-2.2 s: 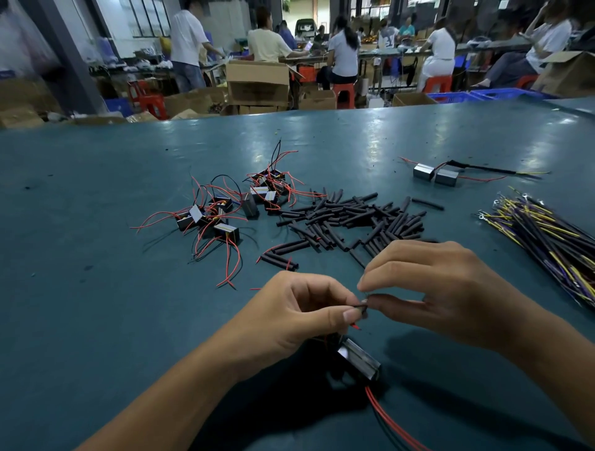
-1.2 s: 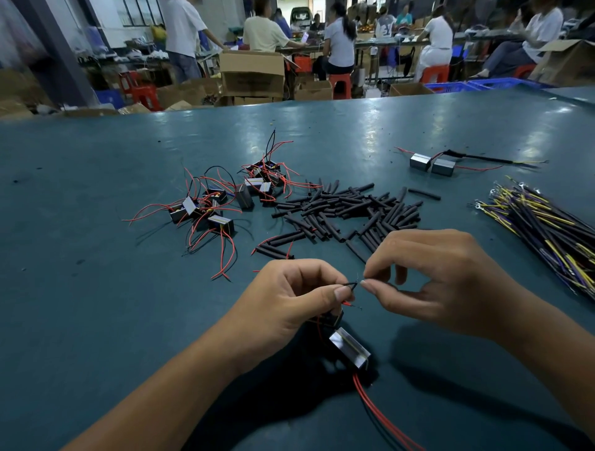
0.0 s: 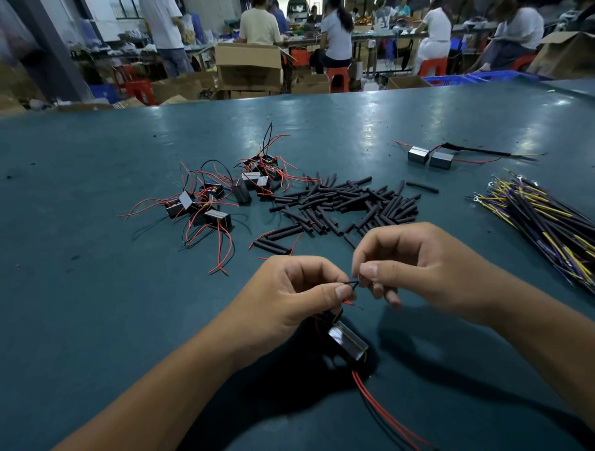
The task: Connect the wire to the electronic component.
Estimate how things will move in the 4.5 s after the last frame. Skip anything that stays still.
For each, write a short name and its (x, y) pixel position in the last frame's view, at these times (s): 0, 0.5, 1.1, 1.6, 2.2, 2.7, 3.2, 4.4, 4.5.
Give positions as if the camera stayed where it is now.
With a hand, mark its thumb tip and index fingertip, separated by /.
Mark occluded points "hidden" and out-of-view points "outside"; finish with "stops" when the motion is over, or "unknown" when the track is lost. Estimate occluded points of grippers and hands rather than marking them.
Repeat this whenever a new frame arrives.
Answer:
black module with red and black wires: (327, 316) (326, 317) (328, 311) (329, 313) (328, 309) (324, 304) (325, 312) stops
left hand: (350, 292)/(353, 298) (349, 294)/(354, 298) (347, 281)/(345, 290) (348, 284)/(349, 292) (346, 281)/(346, 289) (340, 276)/(342, 284) (348, 286)/(346, 291) stops
right hand: (361, 270)/(360, 280) (361, 277)/(358, 279) (353, 263)/(362, 273) (363, 259)/(360, 260) (359, 256)/(361, 269) (368, 256)/(359, 271) (356, 269)/(352, 266) (364, 256)/(361, 257) (364, 270)/(358, 258)

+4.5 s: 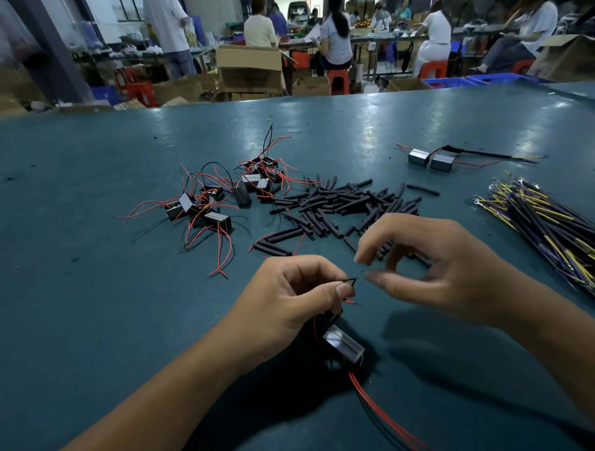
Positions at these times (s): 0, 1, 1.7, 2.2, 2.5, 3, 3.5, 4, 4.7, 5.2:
left hand: (349, 289)/(349, 297) (349, 289)/(351, 296) (353, 293)/(353, 299) (350, 284)/(348, 295) (347, 277)/(353, 291) (349, 279)/(373, 281) (349, 275)/(365, 309) (351, 279)/(360, 315) (347, 276)/(358, 296) (347, 270)/(352, 291)
right hand: (365, 274)/(359, 262) (363, 268)/(360, 257) (355, 272)/(365, 273) (358, 271)/(367, 276) (360, 270)/(369, 272) (357, 268)/(364, 271) (362, 270)/(368, 274) (360, 271)/(366, 274) (362, 266)/(359, 269) (360, 268)/(368, 272)

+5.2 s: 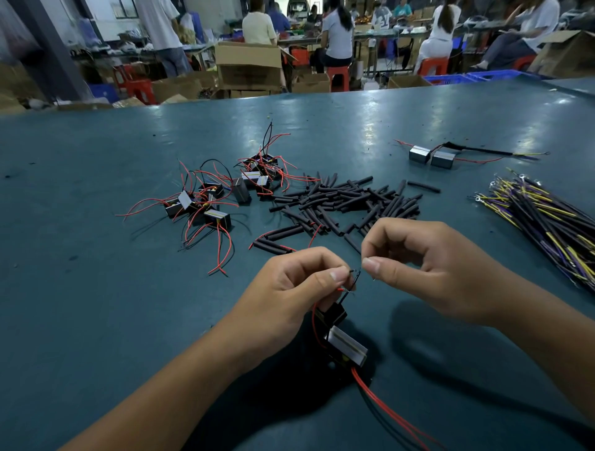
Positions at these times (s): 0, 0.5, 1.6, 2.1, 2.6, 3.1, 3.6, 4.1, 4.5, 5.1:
black module with red and black wires: (331, 314) (333, 317) (336, 319) (338, 316) (345, 321) stops
left hand: (347, 268)/(353, 289) (350, 281)/(348, 291) (352, 277)/(353, 304) (354, 279)/(356, 300) (353, 276)/(361, 303) (354, 289)/(363, 303) (356, 289)/(366, 301) (355, 283)/(358, 299) (359, 290)/(361, 302) (358, 289)/(361, 304)
right hand: (361, 265)/(369, 270) (361, 266)/(365, 275) (358, 270)/(365, 283) (361, 272)/(370, 293) (367, 279)/(362, 280) (368, 280)/(367, 283) (366, 283)/(368, 286) (364, 256)/(381, 276) (355, 267)/(375, 292) (359, 279)/(369, 289)

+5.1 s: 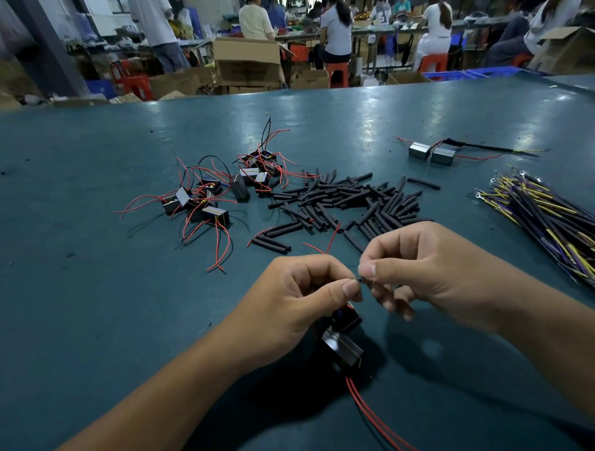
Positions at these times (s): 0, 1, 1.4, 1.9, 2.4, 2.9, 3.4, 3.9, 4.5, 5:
black and silver module with red and black wires: (342, 348) (336, 344) (335, 345) (336, 346) (336, 344) (336, 347) (330, 345) (331, 345) (326, 347) (326, 350)
black module with red and black wires: (345, 317) (341, 309) (342, 310) (342, 311) (344, 310) (339, 314) (318, 293) stops
left hand: (356, 286)/(359, 301) (356, 280)/(353, 294) (355, 281)/(351, 295) (356, 282)/(354, 295) (357, 282)/(355, 294) (348, 270)/(353, 287) (350, 280)/(351, 286) (354, 280)/(351, 289) (351, 275)/(348, 285) (349, 279)/(349, 283)
right hand: (357, 276)/(368, 287) (360, 270)/(369, 290) (352, 272)/(374, 286) (355, 252)/(368, 286) (351, 264)/(368, 287) (357, 256)/(357, 263) (354, 261)/(378, 291) (356, 270)/(365, 285) (368, 238)/(391, 274) (356, 266)/(369, 292)

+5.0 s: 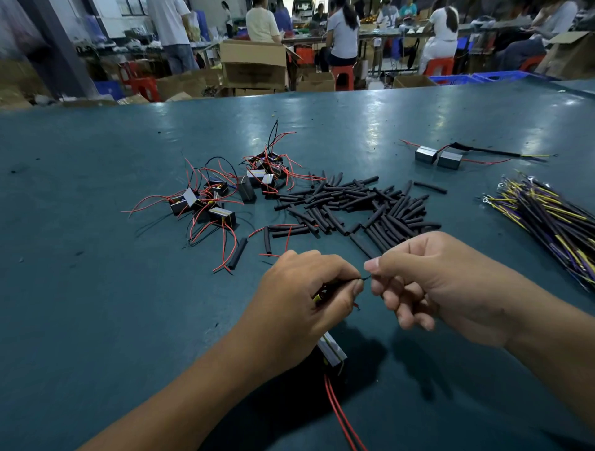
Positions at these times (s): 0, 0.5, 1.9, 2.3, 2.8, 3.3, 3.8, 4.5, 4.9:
black module with red and black wires: (324, 295) (331, 313) (318, 293) (317, 292) (315, 288) (320, 294) (320, 294) (319, 294) (330, 319)
left hand: (355, 281)/(355, 285) (351, 270)/(355, 283) (350, 280)/(348, 285) (353, 278)/(351, 285) (355, 272)/(350, 283) (358, 277)/(353, 284) (357, 279)/(354, 284) (357, 279)/(353, 288) (353, 269)/(358, 286)
right hand: (362, 268)/(375, 294) (363, 264)/(364, 275) (357, 276)/(382, 295) (358, 278)/(375, 293) (364, 272)/(369, 289) (363, 261)/(384, 285) (354, 273)/(375, 293) (365, 278)/(373, 289) (369, 260)/(368, 276)

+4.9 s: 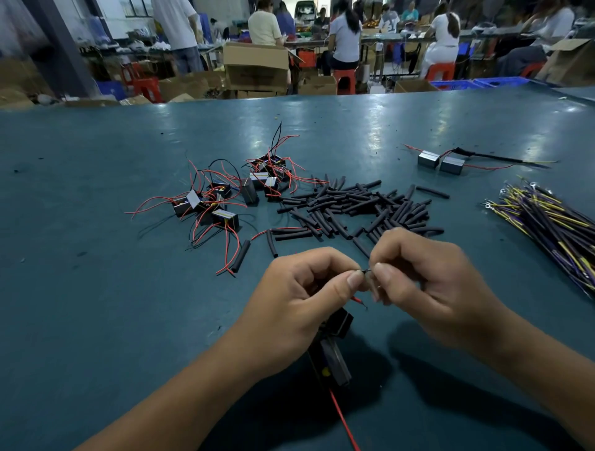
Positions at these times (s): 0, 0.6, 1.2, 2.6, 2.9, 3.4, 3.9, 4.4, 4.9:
black and silver module with red and black wires: (333, 362) (320, 354) (320, 353) (313, 361) (314, 362) (350, 338) (353, 340) (392, 289) (378, 283)
black module with red and black wires: (337, 323) (319, 290) (317, 287) (320, 296) (326, 322) (333, 303) (333, 298) (303, 293) (315, 292)
left hand: (361, 273)/(366, 290) (350, 269)/(349, 276) (354, 266)/(350, 275) (351, 275)/(347, 282) (355, 278)/(354, 289) (318, 257)/(333, 241) (335, 301)/(328, 286) (296, 282)/(305, 273) (324, 266)/(334, 258)
right hand: (376, 264)/(375, 280) (366, 251)/(377, 283) (366, 267)/(372, 282) (374, 285)/(376, 295) (375, 273)/(374, 281) (361, 263)/(384, 288) (344, 335)/(397, 305) (387, 290)/(383, 272) (349, 264)/(355, 266)

